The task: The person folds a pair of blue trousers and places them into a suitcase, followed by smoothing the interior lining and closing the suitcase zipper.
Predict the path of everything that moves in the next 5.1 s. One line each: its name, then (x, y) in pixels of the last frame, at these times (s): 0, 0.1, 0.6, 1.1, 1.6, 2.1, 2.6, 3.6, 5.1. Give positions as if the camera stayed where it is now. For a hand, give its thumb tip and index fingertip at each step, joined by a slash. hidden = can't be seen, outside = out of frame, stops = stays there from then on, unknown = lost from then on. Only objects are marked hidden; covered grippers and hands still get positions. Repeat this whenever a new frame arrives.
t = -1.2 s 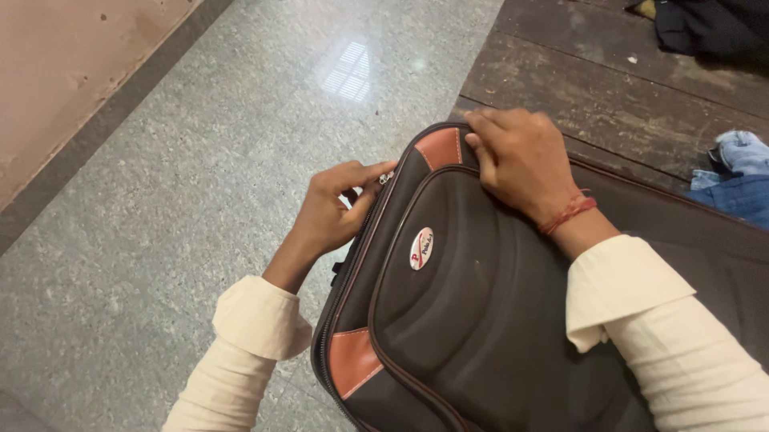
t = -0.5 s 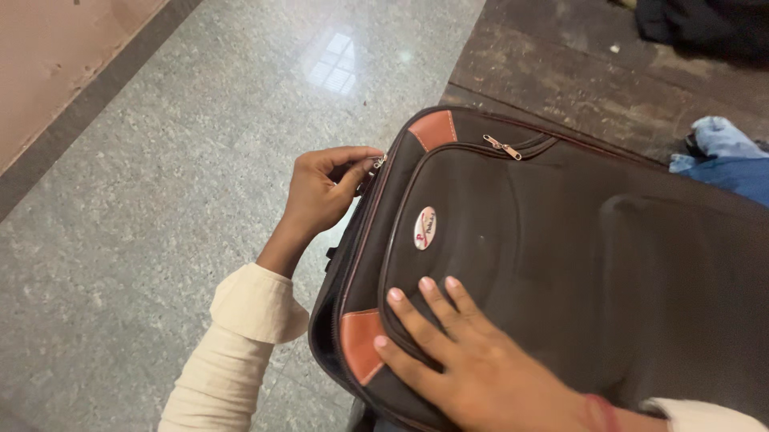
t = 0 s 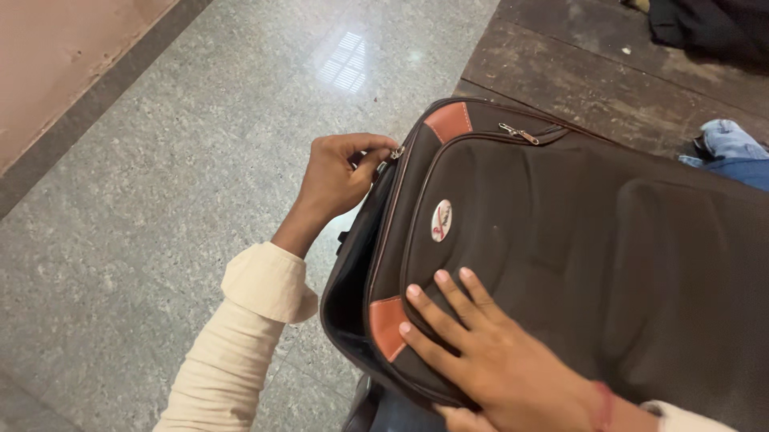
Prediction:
dark brown suitcase: (577, 276) (578, 275) (568, 271) (571, 261) (572, 266) (573, 263) (574, 262) (571, 269) (570, 271)
metal zipper pull: (396, 152) (396, 155) (383, 175) (375, 169) (374, 181) (369, 203) (362, 220) (344, 253) (332, 272)
left hand: (384, 151)/(393, 143) (383, 153)/(393, 146) (368, 175)/(378, 166) (363, 173)/(370, 165) (357, 181)/(366, 172) (351, 203)/(361, 194) (344, 222)/(352, 212) (329, 255)/(338, 244) (312, 275)/(326, 265)
right hand: (441, 412)/(408, 327) (433, 408)/(406, 328) (431, 405)/(405, 326) (415, 388)/(403, 352) (413, 398)/(396, 343) (414, 388)/(397, 340) (416, 386)/(396, 336) (410, 391)/(392, 346) (405, 388)/(388, 343)

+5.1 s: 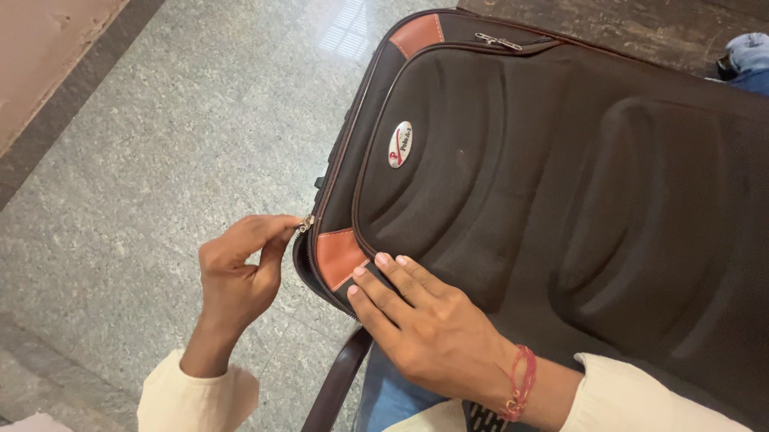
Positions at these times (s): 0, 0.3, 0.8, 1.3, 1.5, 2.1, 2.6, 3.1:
dark brown suitcase: (547, 198) (546, 200) (545, 206) (567, 226) (579, 235) (577, 246) (575, 249) (558, 259)
metal zipper pull: (305, 224) (302, 248) (298, 279) (374, 343) (414, 361) (449, 379) (422, 290) (515, 370)
left hand: (286, 230)/(297, 218) (283, 250)/(294, 239) (286, 289)/(289, 275) (352, 363)/(359, 347) (406, 390)/(409, 368) (430, 425)/(447, 396) (398, 285)/(408, 272) (383, 267)/(389, 267)
right hand: (381, 328)/(361, 286) (381, 330)/(362, 290) (374, 344)/(365, 293) (400, 353)/(367, 276) (454, 412)/(453, 361) (443, 397)/(430, 394) (415, 314)/(415, 328) (509, 379)/(514, 413)

